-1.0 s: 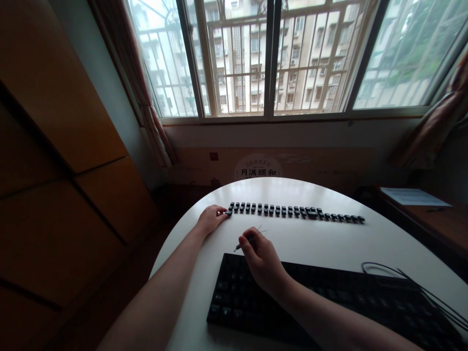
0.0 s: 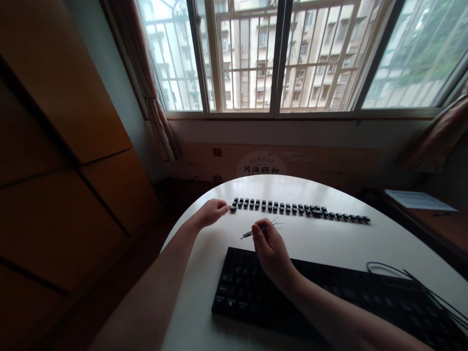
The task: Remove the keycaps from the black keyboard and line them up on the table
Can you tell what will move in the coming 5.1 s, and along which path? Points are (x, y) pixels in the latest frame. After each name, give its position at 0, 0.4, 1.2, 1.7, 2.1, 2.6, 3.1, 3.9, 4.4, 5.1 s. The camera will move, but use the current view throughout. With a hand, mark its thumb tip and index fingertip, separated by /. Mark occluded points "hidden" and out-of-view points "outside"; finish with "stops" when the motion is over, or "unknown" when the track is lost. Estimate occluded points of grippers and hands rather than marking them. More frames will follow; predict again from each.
wire keycap puller: (260, 230) (250, 234) (253, 248) (246, 263) (253, 256) (257, 254) (267, 240) (264, 240) (260, 245) (258, 246)
black keycap: hidden hidden hidden hidden hidden (243, 259) (250, 243) (241, 215) stops
left hand: (231, 207)/(223, 215) (239, 252)/(227, 243) (241, 254)/(233, 247) (241, 253)/(233, 246) (242, 253)/(233, 247) (242, 253)/(233, 247) (249, 233)/(251, 235) (242, 219)/(243, 217) (241, 218)/(243, 213) (242, 218)/(246, 217)
right hand: (254, 227)/(253, 233) (244, 230)/(245, 239) (244, 255)/(245, 260) (238, 271)/(240, 272) (245, 262)/(245, 264) (249, 258)/(248, 259) (258, 241)/(257, 244) (254, 240)/(256, 243) (249, 247)/(252, 251) (248, 252)/(251, 254)

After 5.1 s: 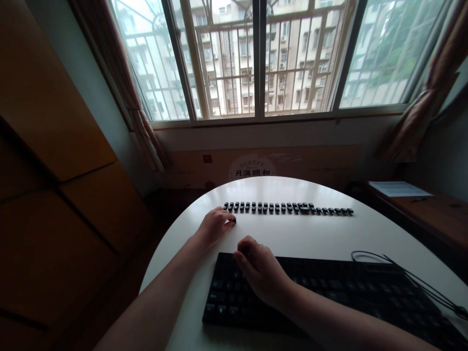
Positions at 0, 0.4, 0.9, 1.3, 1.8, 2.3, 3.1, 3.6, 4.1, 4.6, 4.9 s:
left hand: (233, 223)/(236, 222) (232, 222)/(235, 220) (227, 218)/(229, 214) (230, 223)/(232, 220) (228, 224)/(230, 220) (228, 219)/(230, 217) (227, 215)/(229, 214) (229, 216)/(231, 213) (230, 216)/(232, 212) (215, 204)/(217, 202) (229, 214)/(233, 211)

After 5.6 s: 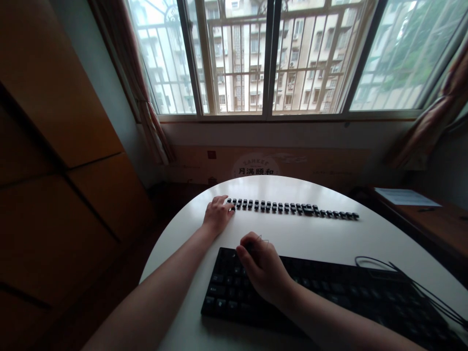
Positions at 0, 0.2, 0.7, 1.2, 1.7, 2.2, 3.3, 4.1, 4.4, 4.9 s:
wire keycap puller: (252, 246) (252, 245) (252, 247) (256, 241) (250, 244) (246, 253) (255, 243) (250, 250) (311, 260) (335, 280)
black keycap: hidden hidden hidden hidden hidden hidden (242, 251) (231, 210) (221, 198) (235, 200)
left hand: (232, 211)/(234, 207) (232, 211)/(234, 204) (231, 211)/(235, 208) (233, 204)/(231, 206) (242, 260)/(238, 251) (239, 262)/(239, 252) (244, 251)/(241, 247) (233, 213)/(235, 208) (224, 200)/(225, 197) (238, 203)/(240, 200)
right hand: (239, 250)/(242, 255) (240, 249)/(241, 254) (239, 250)/(242, 254) (246, 241)/(246, 248) (242, 247)/(244, 255) (238, 260)/(239, 263) (246, 244)/(246, 248) (241, 246)/(244, 250) (297, 255)/(299, 262) (322, 275)/(327, 287)

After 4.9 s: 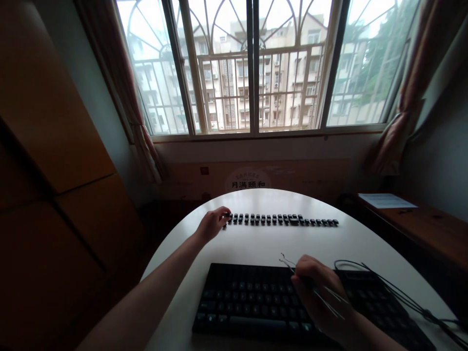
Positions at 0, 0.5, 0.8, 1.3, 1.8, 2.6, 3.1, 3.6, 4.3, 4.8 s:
black keycap: (226, 215) (230, 220) (232, 224) stops
left hand: (229, 218)/(231, 216) (230, 221)/(233, 218) (232, 227)/(235, 224) (229, 227)/(232, 221) (229, 226)/(232, 223) (228, 227)/(229, 227) (229, 226)/(232, 223) (229, 226)/(230, 224) (229, 226)/(231, 225) (224, 224)/(228, 218)

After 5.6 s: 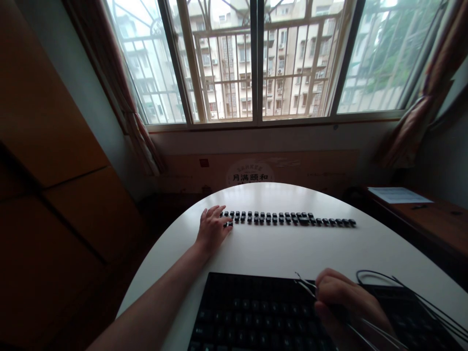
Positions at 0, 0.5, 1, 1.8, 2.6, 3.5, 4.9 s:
wire keycap puller: (335, 309) (335, 309) (330, 305) (302, 311) (305, 301) (257, 281) (268, 270)
left hand: (228, 226)/(232, 222) (227, 226)/(231, 222) (218, 208)/(217, 220) (264, 253)/(253, 261) (258, 255)/(244, 266) (258, 263)/(247, 272) (256, 252)/(248, 266)
right hand: (322, 304)/(330, 323) (321, 304)/(329, 320) (317, 301)/(322, 314) (291, 317)/(285, 309) (294, 295)/(290, 299) (249, 283)/(250, 291) (270, 267)/(266, 277)

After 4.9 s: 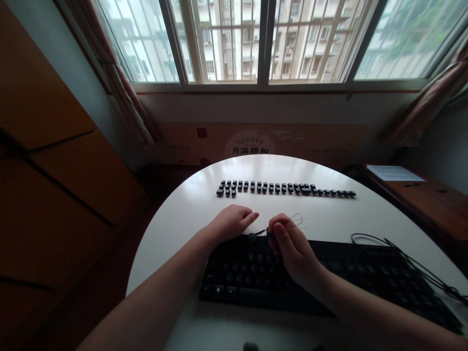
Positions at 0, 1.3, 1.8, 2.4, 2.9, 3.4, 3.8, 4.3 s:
black keycap: (252, 237) (252, 223) (229, 197) (239, 187) (240, 195) stops
left hand: (259, 216)/(249, 228) (253, 229)/(255, 222) (235, 199)/(232, 195) (242, 190)/(239, 190) (241, 198)/(241, 195) (239, 196)/(241, 195) (237, 194)/(240, 193) (237, 194)/(239, 188)
right hand: (276, 227)/(270, 236) (270, 222)/(266, 228) (268, 223)/(265, 230) (263, 228)/(262, 235) (261, 233)/(261, 240) stops

